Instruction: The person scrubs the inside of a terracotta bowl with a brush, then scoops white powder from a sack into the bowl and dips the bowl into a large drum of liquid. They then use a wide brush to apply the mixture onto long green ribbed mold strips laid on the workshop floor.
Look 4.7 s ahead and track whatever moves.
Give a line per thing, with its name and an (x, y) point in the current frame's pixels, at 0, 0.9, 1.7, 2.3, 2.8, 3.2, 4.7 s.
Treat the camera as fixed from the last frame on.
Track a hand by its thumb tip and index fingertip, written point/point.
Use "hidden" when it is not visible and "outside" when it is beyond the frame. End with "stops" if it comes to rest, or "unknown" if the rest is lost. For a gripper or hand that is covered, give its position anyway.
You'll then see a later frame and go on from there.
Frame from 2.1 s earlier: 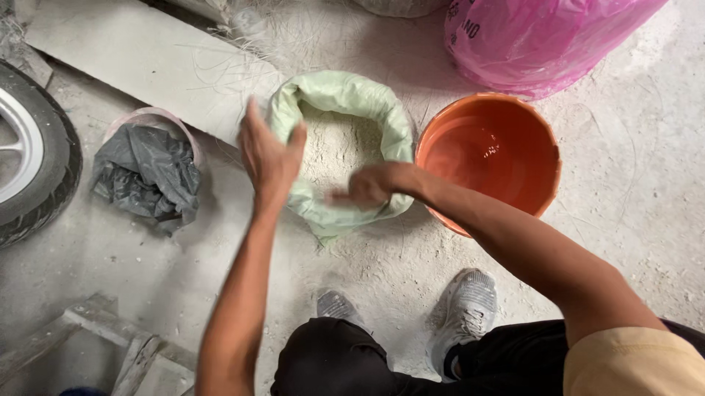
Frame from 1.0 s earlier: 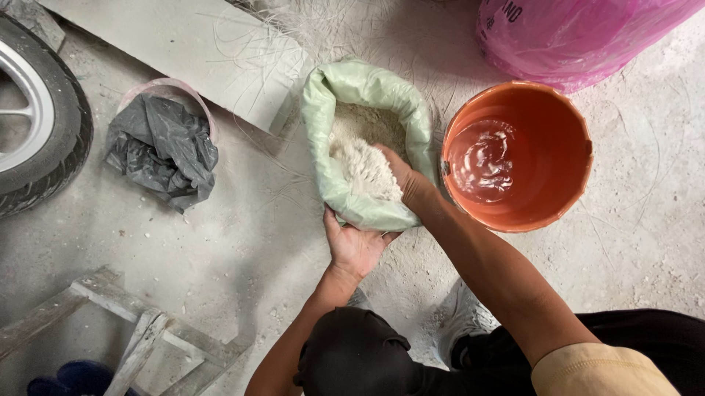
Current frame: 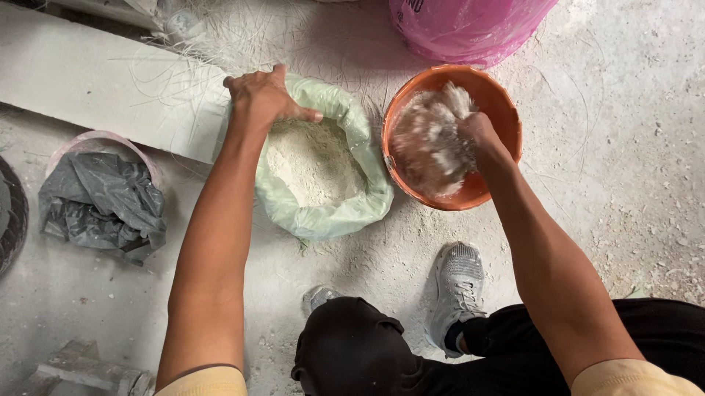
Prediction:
light green sack of white powder: (314, 157) (327, 146) (316, 144) (306, 138) (324, 153) (324, 152) (320, 158)
left hand: (326, 118)/(281, 68) (300, 210)/(336, 196) (301, 198)/(318, 197) (283, 178)/(288, 173) (296, 226)/(323, 212) (299, 208)/(333, 186) (291, 230)/(321, 216)
right hand: (449, 121)/(451, 132) (320, 177)/(318, 171) (423, 105)/(399, 100) (442, 122)/(454, 128) (284, 165)/(294, 158) (322, 181)/(317, 186) (332, 144)/(329, 153)

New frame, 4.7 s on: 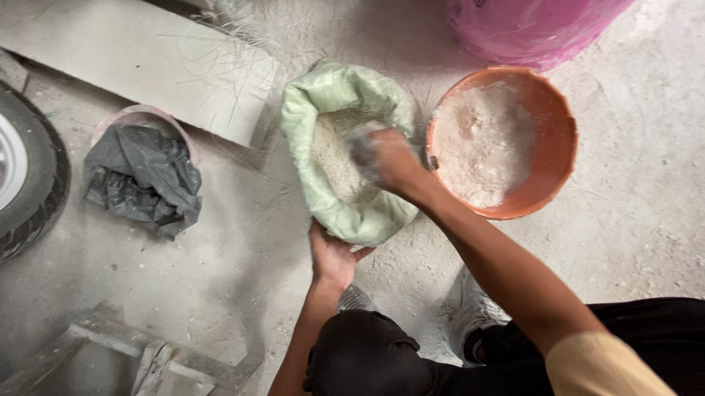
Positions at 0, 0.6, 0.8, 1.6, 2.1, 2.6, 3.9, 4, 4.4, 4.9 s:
light green sack of white powder: (352, 152) (360, 151) (359, 150) (351, 146) (314, 149) (326, 139) stops
left hand: (316, 221)/(346, 210) (342, 202)/(370, 190) (329, 198)/(365, 181) (338, 198)/(343, 190) (261, 178)/(274, 161) (229, 211)/(212, 194) (379, 136)/(384, 164) (378, 145)/(386, 165) (350, 68)/(394, 65) unknown
right hand: (366, 139)/(362, 147) (352, 190)/(351, 182) (357, 167)/(344, 174) (512, 101)/(502, 103) (502, 95)/(512, 97) (493, 102)/(489, 96) (498, 117)/(497, 100) (497, 91)/(494, 67) (371, 181)/(352, 153) outside

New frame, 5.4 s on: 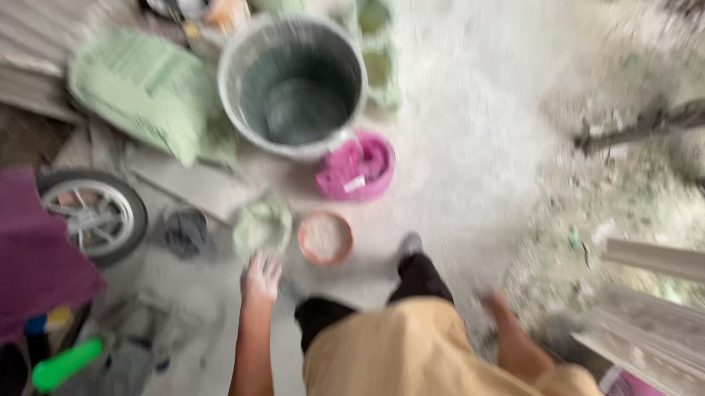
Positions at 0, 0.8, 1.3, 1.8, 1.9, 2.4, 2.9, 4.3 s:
bunch of white fibers: hidden (304, 113) (304, 113) (312, 100) (296, 94) (289, 81) (286, 75) (295, 91)
left hand: (259, 250)/(261, 247) (315, 193)/(303, 203) (339, 166)/(313, 196) (325, 147)/(300, 166) (321, 146)/(298, 164) (316, 146)/(293, 159) (309, 144)/(286, 158) (315, 155)/(293, 168)
right hand: (463, 282)/(477, 290) (369, 129)/(367, 125) (335, 155)/(313, 157) (344, 106)/(339, 101) (331, 94)/(323, 83) (327, 95)/(311, 70) (317, 104)/(301, 84) (328, 112)/(325, 107)

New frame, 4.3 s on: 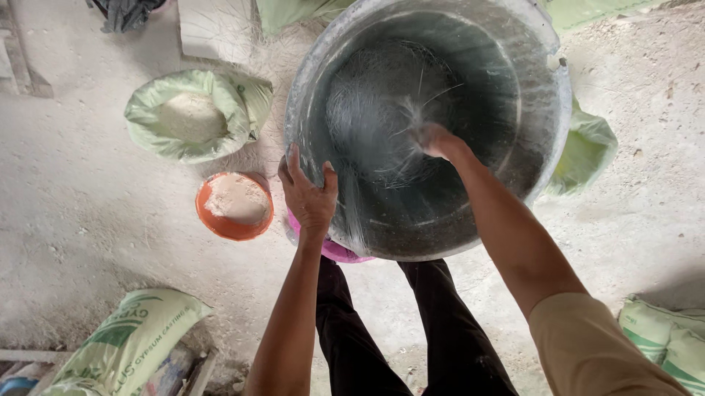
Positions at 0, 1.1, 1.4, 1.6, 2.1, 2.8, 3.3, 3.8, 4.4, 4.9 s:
bunch of white fibers: (405, 123) (443, 97) (433, 125) (427, 140) (424, 139) (439, 111) (450, 122) (457, 107) (379, 135) (379, 135)
left hand: (326, 164)/(292, 146) (347, 174)/(306, 155) (345, 160)/(308, 139) (346, 153)/(310, 129) (345, 150)/(306, 126) (331, 153)/(288, 132) (311, 287)/(283, 275) (291, 304)/(271, 295) (270, 308)/(267, 296) (161, 307)/(173, 305)
right hand: (407, 127)/(414, 115) (461, 73)/(482, 60) (440, 93)/(462, 68) (432, 110)/(471, 77) (428, 121)/(459, 85) (436, 119)/(450, 103) (459, 102)/(473, 94) (462, 100)/(475, 100) (499, 85)/(535, 99) (345, 203)/(343, 211)

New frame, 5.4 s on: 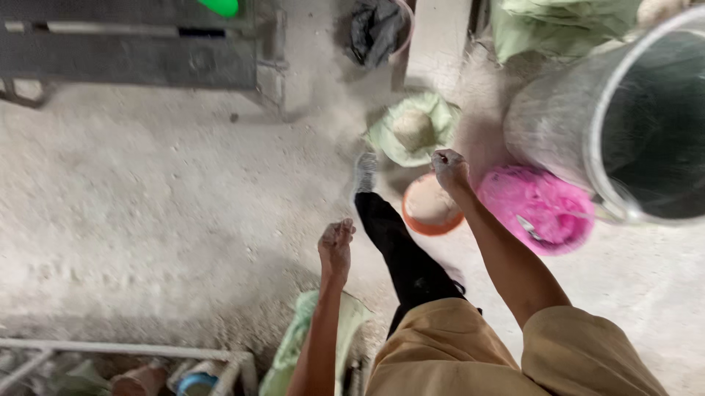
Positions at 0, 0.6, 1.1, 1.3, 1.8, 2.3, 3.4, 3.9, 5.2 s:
dark gray plastic bag: (374, 31) (374, 31) (387, 25) (392, 35) (392, 40) (395, 51) (396, 49) (389, 36) (389, 36)
left hand: (347, 223)/(349, 223) (338, 87)/(333, 83) (381, 12)/outside (370, 22)/(363, 13) (380, 34)/(370, 25) (372, 29)/(372, 31) (379, 24)/(369, 29) outside (419, 4)/outside
right hand: (432, 148)/(429, 150) (370, 64)/(395, 61) (429, 18)/(436, 11) (431, 37)/(436, 38) (389, 45)/(390, 43) (383, 65)/(388, 68) (398, 21)/(398, 19) (430, 58)/(425, 58) (449, 224)/(444, 224)

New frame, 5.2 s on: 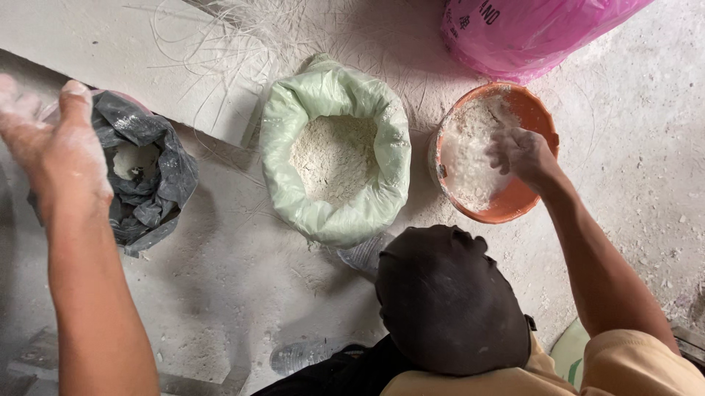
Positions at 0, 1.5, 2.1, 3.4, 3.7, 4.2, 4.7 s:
orange bucket: (496, 153) (490, 179) hidden outside outside stops
left hand: (76, 83)/(2, 66) (385, 209)/(373, 187) outside/(657, 282) outside outside outside outside
right hand: (503, 135)/(495, 142) (502, 188)/(510, 199) outside outside outside outside outside

